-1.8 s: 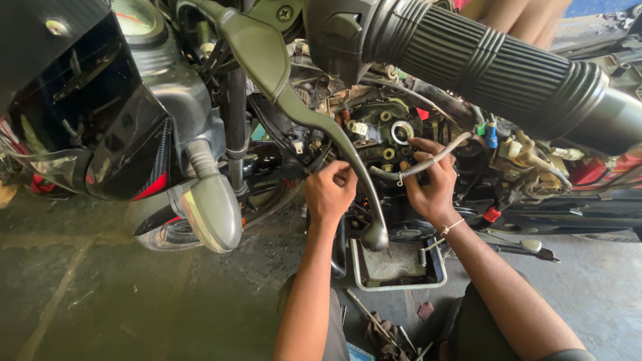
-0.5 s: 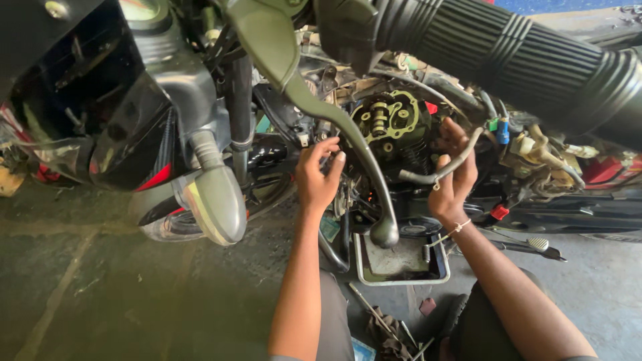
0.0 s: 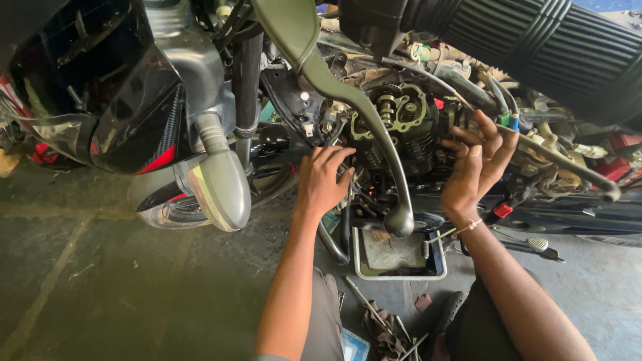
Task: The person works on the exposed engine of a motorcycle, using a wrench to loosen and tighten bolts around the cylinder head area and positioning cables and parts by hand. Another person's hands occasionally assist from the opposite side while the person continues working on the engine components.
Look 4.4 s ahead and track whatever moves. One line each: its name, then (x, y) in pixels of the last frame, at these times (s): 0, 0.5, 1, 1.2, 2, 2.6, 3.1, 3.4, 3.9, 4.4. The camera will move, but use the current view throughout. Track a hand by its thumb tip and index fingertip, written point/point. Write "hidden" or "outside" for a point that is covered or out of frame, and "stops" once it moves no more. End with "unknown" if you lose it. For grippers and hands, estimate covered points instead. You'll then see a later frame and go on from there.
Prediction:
grey rubber hose: (554, 157) (521, 160) (551, 163) (551, 163) (540, 160) (553, 158) (546, 160) (542, 163) (536, 163) (533, 162)
black cable: (334, 136) (331, 148) (333, 136) (334, 133) (308, 126) (316, 134) stops
left hand: (350, 169)/(353, 150) (376, 172)/(366, 144) (339, 144)/(326, 127) (334, 146)/(323, 128) (292, 133)/(288, 131) (305, 144)/(299, 144) stops
right hand: (476, 148)/(516, 126) (459, 150)/(506, 130) (465, 152)/(516, 132) (466, 152)/(515, 132) (465, 154)/(504, 130) (471, 154)/(515, 128) (466, 156)/(512, 130) stops

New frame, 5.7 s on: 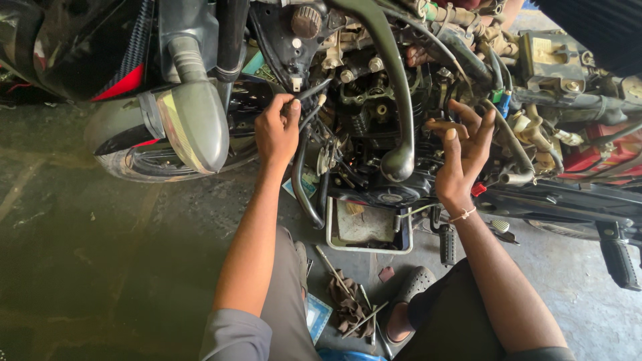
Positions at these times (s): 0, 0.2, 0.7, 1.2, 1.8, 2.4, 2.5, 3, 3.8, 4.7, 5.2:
left hand: (298, 100)/(292, 100) (298, 101)/(292, 102) (297, 101)/(292, 101) (296, 102)/(292, 103) (294, 102)/(289, 103) (285, 98)/(284, 96) (285, 97)/(284, 96) (288, 98)/(286, 97) stops

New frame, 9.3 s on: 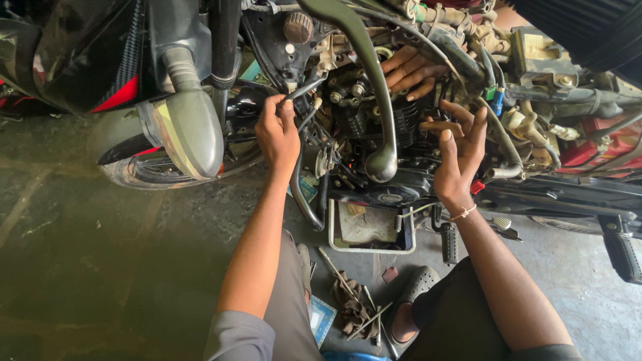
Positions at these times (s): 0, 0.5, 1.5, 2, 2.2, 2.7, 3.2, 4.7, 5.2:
grey rubber hose: (503, 136) (504, 136) (509, 135) (558, 128) (540, 131) (532, 125) (553, 133) stops
black cable: (304, 89) (303, 89) (303, 90) (307, 104) (317, 108) (304, 84) (304, 105) (297, 99) (298, 99)
left hand: (290, 101)/(287, 101) (289, 102)/(286, 101) (287, 102)/(283, 101) (295, 118)/(280, 100) (327, 120)/(321, 109) (303, 109)/(311, 98) (306, 113)/(301, 106) (309, 95)/(296, 115) (309, 95)/(297, 114)
right hand: (446, 133)/(486, 105) (447, 133)/(486, 105) (450, 131)/(489, 101) (454, 125)/(507, 100) (447, 126)/(507, 99) (440, 125)/(525, 99) (442, 137)/(541, 115) (438, 136)/(538, 106) (438, 136)/(528, 104)

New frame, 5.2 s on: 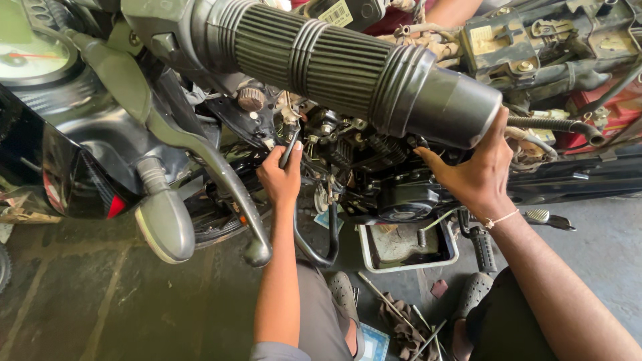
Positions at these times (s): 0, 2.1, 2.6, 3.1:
black cable: (290, 148) hidden (275, 152) (274, 138)

